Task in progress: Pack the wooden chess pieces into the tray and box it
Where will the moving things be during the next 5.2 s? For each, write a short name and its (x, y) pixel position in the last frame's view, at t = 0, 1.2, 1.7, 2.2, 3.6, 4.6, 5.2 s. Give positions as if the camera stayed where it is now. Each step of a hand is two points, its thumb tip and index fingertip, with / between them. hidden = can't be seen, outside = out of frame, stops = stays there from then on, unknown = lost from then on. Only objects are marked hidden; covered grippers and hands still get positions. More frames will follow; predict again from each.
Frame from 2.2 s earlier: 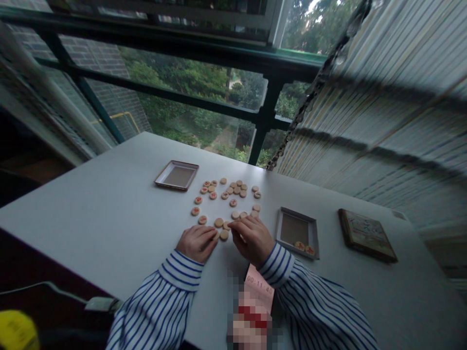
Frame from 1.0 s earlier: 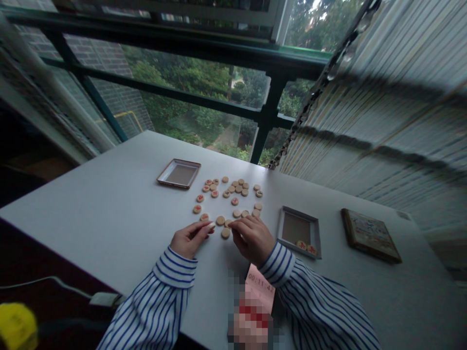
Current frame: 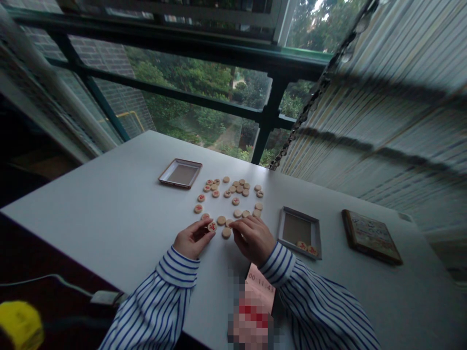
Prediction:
round wooden chess piece with red character: (212, 227) (238, 220) (267, 213) (297, 211) (311, 213) stops
left hand: (215, 232)/(212, 221) (239, 226)/(240, 215) (267, 219)/(270, 206) (297, 218)/(301, 206) (311, 220)/(313, 214) stops
right hand: (235, 232)/(229, 227) (274, 223)/(266, 218) (308, 223)/(300, 216) (332, 219)/(324, 213) (315, 220)/(311, 217) (313, 221)/(306, 217) (313, 222)/(307, 215)

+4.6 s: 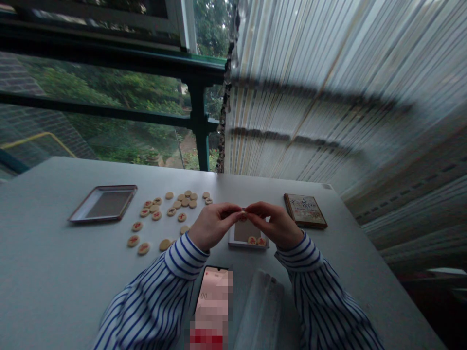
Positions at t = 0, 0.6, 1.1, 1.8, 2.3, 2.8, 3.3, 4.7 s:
left hand: (243, 214)/(245, 213) (243, 214)/(246, 211) (244, 214)/(246, 213) (243, 213)/(245, 211) (243, 215)/(246, 213) (241, 214)/(245, 213) (240, 215)/(244, 213) (232, 228)/(236, 217)
right hand: (248, 216)/(244, 214) (247, 218)/(243, 213) (248, 218)/(243, 214) (248, 217)/(243, 213) (248, 217)/(242, 215) (245, 222)/(240, 216) (243, 224)/(240, 217) (243, 235)/(245, 235)

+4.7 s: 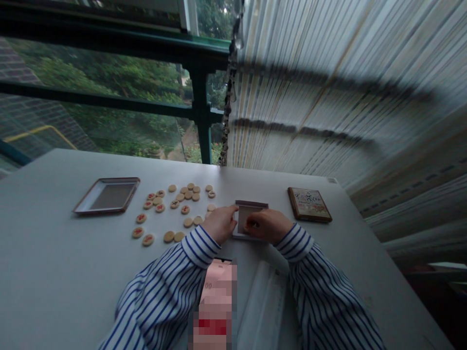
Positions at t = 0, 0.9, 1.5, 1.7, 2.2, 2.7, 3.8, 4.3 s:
right hand: (247, 227)/(249, 228) (247, 232)/(248, 231) (249, 229)/(248, 233) (250, 229)/(247, 233) (250, 231)/(246, 234) (250, 232)/(246, 234) (250, 231)/(246, 234) (267, 214)/(264, 213)

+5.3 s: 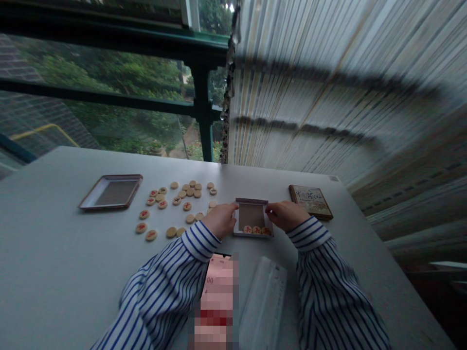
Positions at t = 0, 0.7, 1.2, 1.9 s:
left hand: (234, 219)/(239, 208) (200, 202)/(202, 197) (172, 212)/(176, 207) (176, 219)/(180, 213)
right hand: (270, 213)/(267, 214) (269, 195)/(261, 190) (248, 204)/(243, 200) (198, 218)/(195, 213)

